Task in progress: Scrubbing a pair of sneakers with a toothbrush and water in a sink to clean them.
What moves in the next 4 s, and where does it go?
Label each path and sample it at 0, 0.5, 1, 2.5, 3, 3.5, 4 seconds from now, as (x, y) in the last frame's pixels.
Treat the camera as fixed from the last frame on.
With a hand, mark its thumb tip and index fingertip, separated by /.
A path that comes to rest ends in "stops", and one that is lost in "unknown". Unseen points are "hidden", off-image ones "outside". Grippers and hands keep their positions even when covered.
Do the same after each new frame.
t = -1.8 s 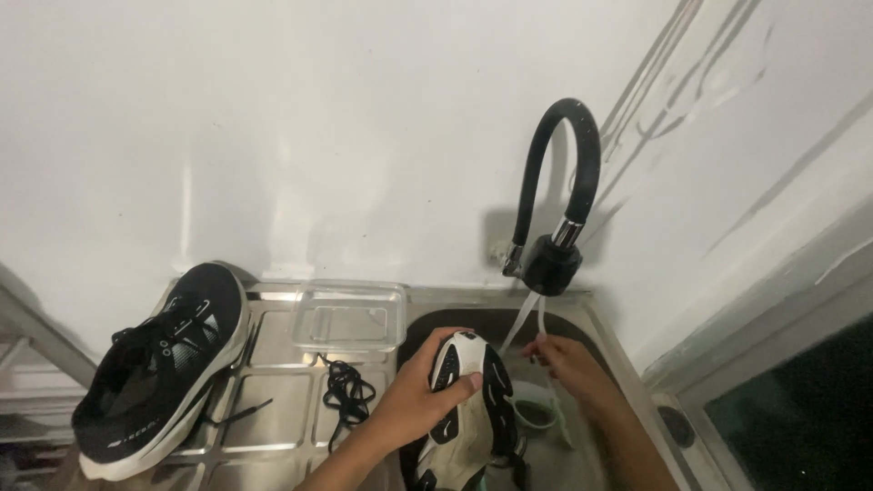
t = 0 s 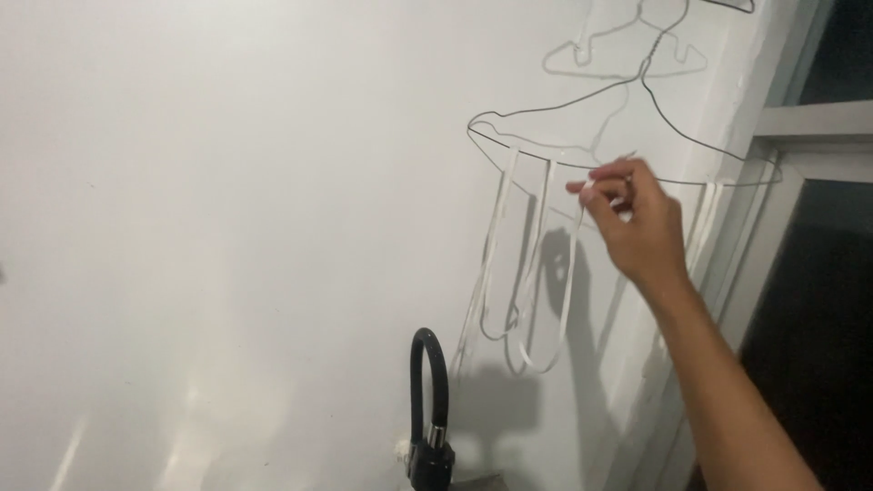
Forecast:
white shoelace: (540, 259) (522, 242) (462, 343) stops
right hand: (581, 197)/(592, 179) (557, 137)/(563, 156) (589, 258)/(589, 284) outside outside outside outside

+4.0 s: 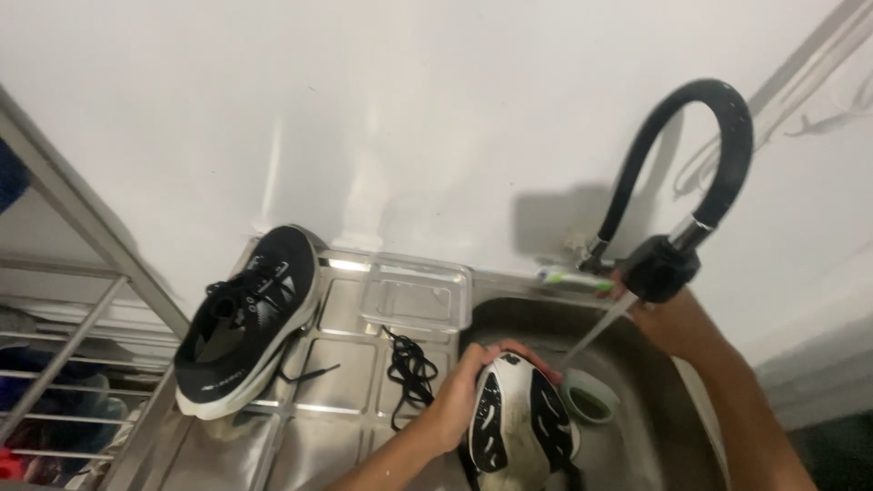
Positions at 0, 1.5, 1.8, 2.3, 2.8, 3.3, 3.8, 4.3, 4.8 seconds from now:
black sneaker with black-and-white sole: (521, 426) (540, 426) (549, 437) (554, 444) (562, 459) (556, 451) (560, 456) (559, 454) (566, 456)
white and green toothbrush: (581, 282) (625, 354) (606, 369) (608, 396) (643, 374) (602, 413) (627, 372) (602, 413) (632, 384)
left hand: (500, 348)/(543, 368) (534, 340)/(548, 351) (546, 352)/(559, 365) (563, 365)/(575, 376) (571, 375)/(586, 391) (564, 363)/(578, 380) (568, 371)/(585, 386) (566, 363)/(597, 391) (575, 371)/(595, 387)
right hand: (622, 294)/(607, 290) (634, 316)/(647, 331) (611, 326)/(625, 334) (608, 362)/(622, 371) (641, 342)/(647, 345) (612, 367)/(618, 376) (623, 338)/(641, 358) (603, 372)/(615, 377) (617, 358)/(642, 382)

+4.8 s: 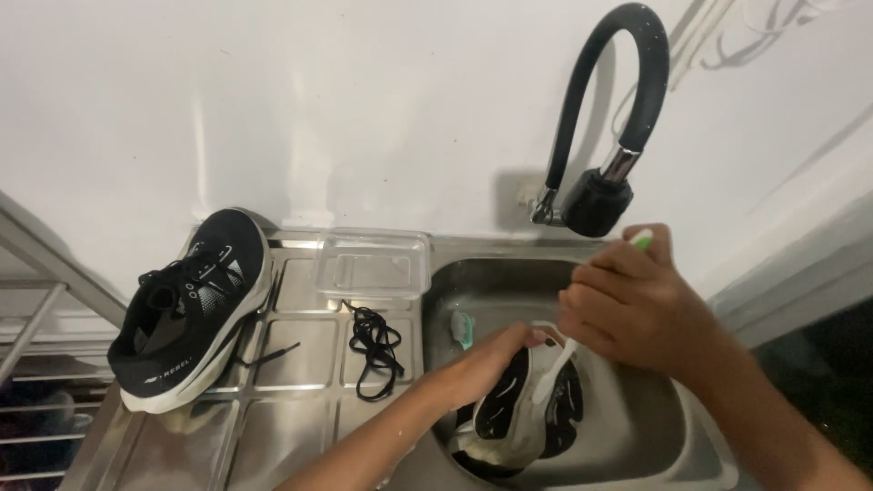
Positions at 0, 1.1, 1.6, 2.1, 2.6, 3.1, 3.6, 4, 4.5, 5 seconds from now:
black sneaker with black-and-white sole: (525, 409) (512, 402) (527, 418) (513, 408) (515, 404) (498, 399) (487, 397) (492, 393) (491, 400) (487, 400)
white and green toothbrush: (580, 331) (561, 326) (573, 349) (566, 350) (580, 325) (524, 352) (541, 323) (531, 332) (541, 329) (511, 357)
left hand: (525, 326)/(550, 341) (507, 316)/(526, 321) (523, 330)/(554, 346) (509, 321)/(524, 324) (508, 318)/(545, 340) (464, 318)/(501, 335) (443, 321)/(486, 335) (444, 327)/(483, 338) (446, 335)/(486, 346) (451, 332)/(487, 346)
right hand: (565, 308)/(588, 328) (555, 300)/(562, 312) (572, 303)/(599, 326) (564, 311)/(578, 328) (580, 293)/(591, 304) (539, 306)/(549, 321) (539, 294)/(549, 309) (532, 305)/(547, 327) (539, 298)/(550, 322) (528, 317)/(531, 330)

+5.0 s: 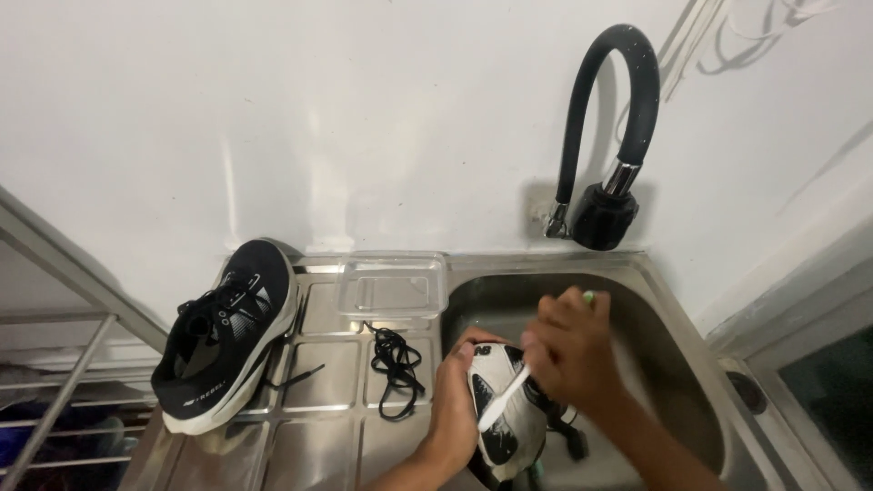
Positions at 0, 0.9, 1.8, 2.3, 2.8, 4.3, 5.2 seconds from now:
black sneaker with black-and-white sole: (507, 412) (512, 412) (505, 408) (503, 403) (513, 402) (556, 423) (556, 423)
white and green toothbrush: (532, 367) (544, 352) (538, 366) (556, 345) (562, 346) (629, 329) (622, 362)
left hand: (468, 344)/(506, 356) (471, 349)/(509, 358) (456, 339)/(495, 348) (455, 335)/(490, 343) (472, 332)/(515, 337) (581, 324)/(576, 344) (566, 334)/(591, 352)
right hand: (547, 326)/(552, 339) (558, 314)/(567, 332) (553, 326)/(557, 335) (563, 317)/(570, 330) (560, 316)/(577, 334) (609, 300)/(635, 310) (617, 324)/(624, 310)

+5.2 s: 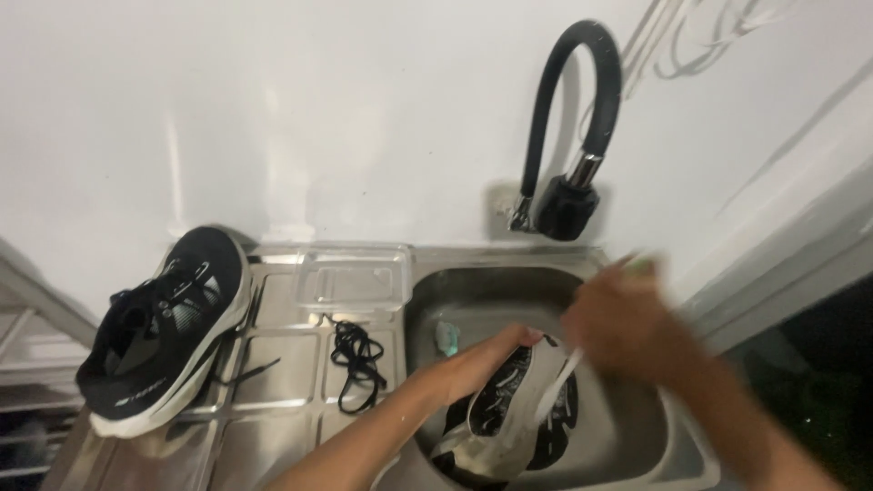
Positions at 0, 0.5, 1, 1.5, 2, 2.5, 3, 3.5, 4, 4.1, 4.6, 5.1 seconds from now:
black sneaker with black-and-white sole: (516, 412) (518, 409) (514, 411) (512, 405) (514, 406) (516, 415) (507, 403) (510, 400) (497, 394) stops
white and green toothbrush: (578, 351) (568, 363) (588, 317) (578, 307) (557, 346) (571, 295) (557, 331) (552, 324) (529, 350) (556, 329) (525, 364) (530, 363)
left hand: (527, 324)/(549, 342) (530, 325)/(555, 349) (530, 318)/(536, 337) (525, 312)/(529, 330) (531, 318)/(546, 337) (532, 327)/(547, 371) (498, 312)/(513, 316) (495, 307)/(505, 307) (494, 288)/(499, 296) (497, 289)/(499, 296) (494, 287)/(497, 293) (496, 296)/(508, 296)
right hand: (574, 314)/(581, 301) (560, 335)/(582, 341) (573, 293)/(603, 309) (561, 276)/(588, 295) (559, 302)/(572, 312) (562, 268)/(570, 272) (555, 300)/(570, 311) (553, 290)/(569, 304) (535, 311)/(553, 323) (547, 295)/(564, 310) (516, 346)/(533, 350) (524, 329)/(541, 352)

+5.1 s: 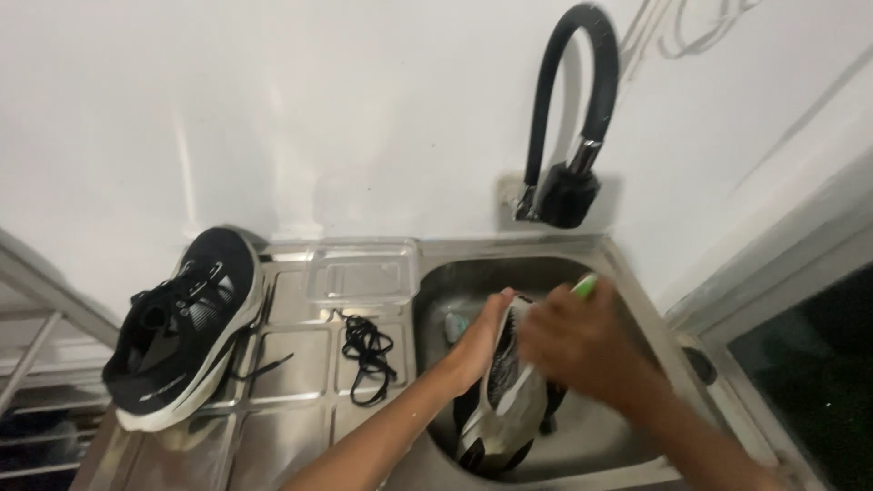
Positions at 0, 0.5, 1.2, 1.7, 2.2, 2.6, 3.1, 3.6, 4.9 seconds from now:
black sneaker with black-and-white sole: (507, 390) (508, 389) (515, 397) (521, 405) (516, 411) (518, 409) (510, 400) (514, 398) (518, 399)
white and green toothbrush: (537, 355) (587, 332) (582, 330) (589, 347) (587, 356) (588, 348) (606, 305) (561, 354) (579, 322)
left hand: (503, 289)/(515, 290) (524, 295)/(525, 298) (539, 290)/(544, 312) (553, 304)/(551, 323) (561, 309)/(559, 335) (564, 315)/(560, 335) (540, 300)/(538, 316) (549, 300)/(545, 314) (546, 301)/(542, 311)
right hand: (531, 321)/(548, 343) (573, 300)/(593, 311) (568, 309)/(585, 304) (577, 318)/(602, 313) (558, 339)/(578, 334) (561, 327)/(582, 324) (588, 267)/(622, 289) (568, 299)/(575, 308) (567, 295)/(594, 294)

